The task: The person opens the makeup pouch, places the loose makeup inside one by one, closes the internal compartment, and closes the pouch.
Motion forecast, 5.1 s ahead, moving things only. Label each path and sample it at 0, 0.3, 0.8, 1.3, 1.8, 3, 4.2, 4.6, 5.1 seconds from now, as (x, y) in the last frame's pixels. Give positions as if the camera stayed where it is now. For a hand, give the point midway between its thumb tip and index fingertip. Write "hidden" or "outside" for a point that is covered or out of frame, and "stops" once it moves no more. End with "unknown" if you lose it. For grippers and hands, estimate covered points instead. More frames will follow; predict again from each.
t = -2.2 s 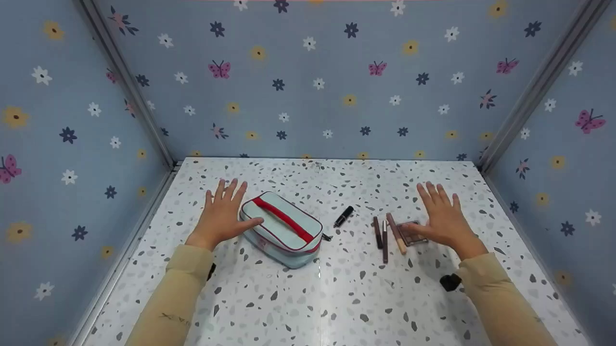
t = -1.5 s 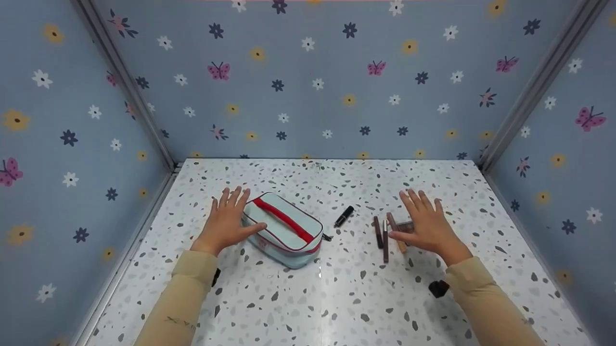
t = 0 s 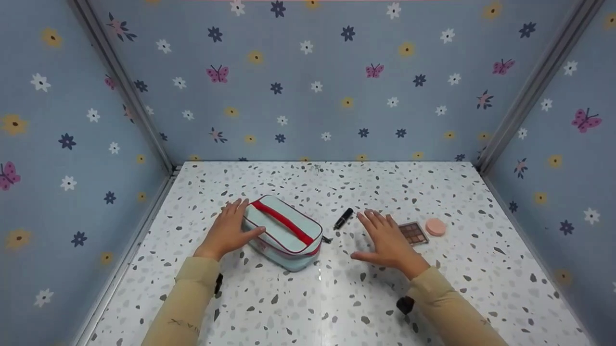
light blue makeup pouch with red handle: (283, 232) (283, 232) (283, 232) (283, 232) (283, 232) (283, 232) (291, 235) (294, 235) (296, 236)
right hand: (348, 229) (340, 230) (331, 231) (319, 235) (307, 236) (300, 242) (318, 239) (325, 237) (314, 231)

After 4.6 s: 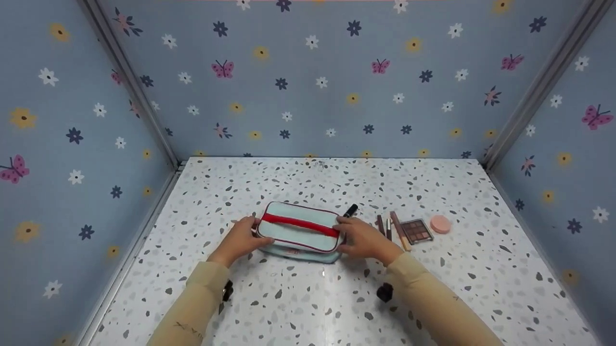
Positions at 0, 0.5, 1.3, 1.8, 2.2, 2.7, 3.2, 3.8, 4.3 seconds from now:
light blue makeup pouch with red handle: (298, 231) (300, 232) (300, 232) (301, 238) stops
left hand: (261, 227) (258, 215) (259, 220) (257, 231) (253, 228) (258, 227) (260, 220) (264, 217) (261, 215)
right hand: (329, 233) (318, 227) (293, 229) (295, 239) (297, 244) (300, 242) (300, 236) stops

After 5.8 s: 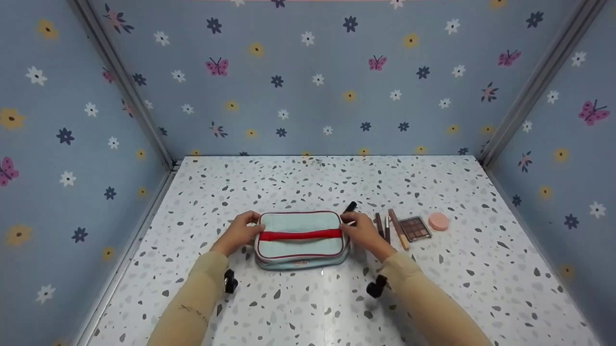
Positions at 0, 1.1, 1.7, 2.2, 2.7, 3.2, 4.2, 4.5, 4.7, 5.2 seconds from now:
left hand: (259, 219) (288, 238) (279, 241) (277, 240) (275, 239) (281, 239) (284, 232) stops
right hand: (333, 217) (337, 220) (333, 223) (329, 226) (329, 221) (332, 223) (339, 227) (340, 229) (342, 233) (341, 244)

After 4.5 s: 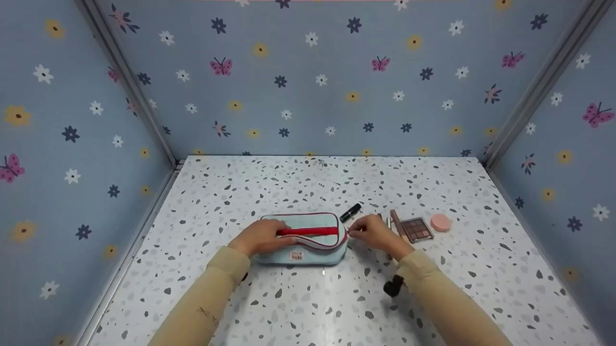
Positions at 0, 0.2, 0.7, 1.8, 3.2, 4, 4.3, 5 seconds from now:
right hand: (342, 230) (344, 234) (342, 245) (324, 257) (298, 252) (312, 222) (311, 226) (311, 234)

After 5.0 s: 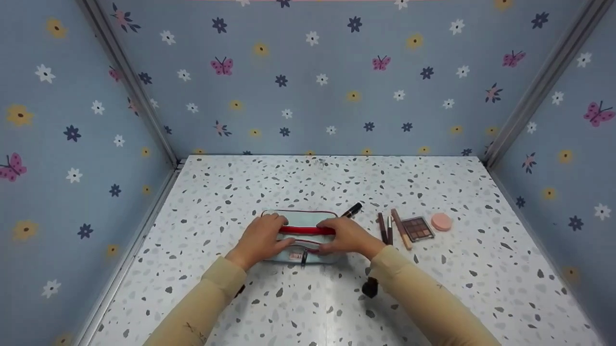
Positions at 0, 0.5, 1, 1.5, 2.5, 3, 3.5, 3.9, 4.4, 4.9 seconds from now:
left hand: (284, 229) (290, 238) (298, 248) (298, 245) (285, 249) (269, 250) (256, 249) (245, 245) (241, 239) (240, 234)

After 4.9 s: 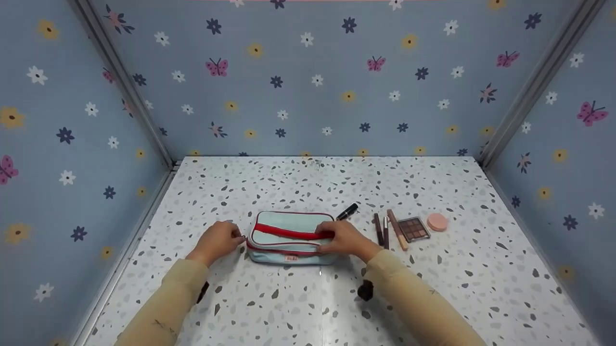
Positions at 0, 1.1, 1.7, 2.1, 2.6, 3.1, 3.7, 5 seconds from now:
left hand: (235, 236) (242, 219) (248, 210) (249, 210) (254, 209) (261, 224) (258, 235) (255, 223)
right hand: (309, 238) (310, 241) (310, 241) (310, 240) (310, 238) (315, 235) (320, 237) (317, 221)

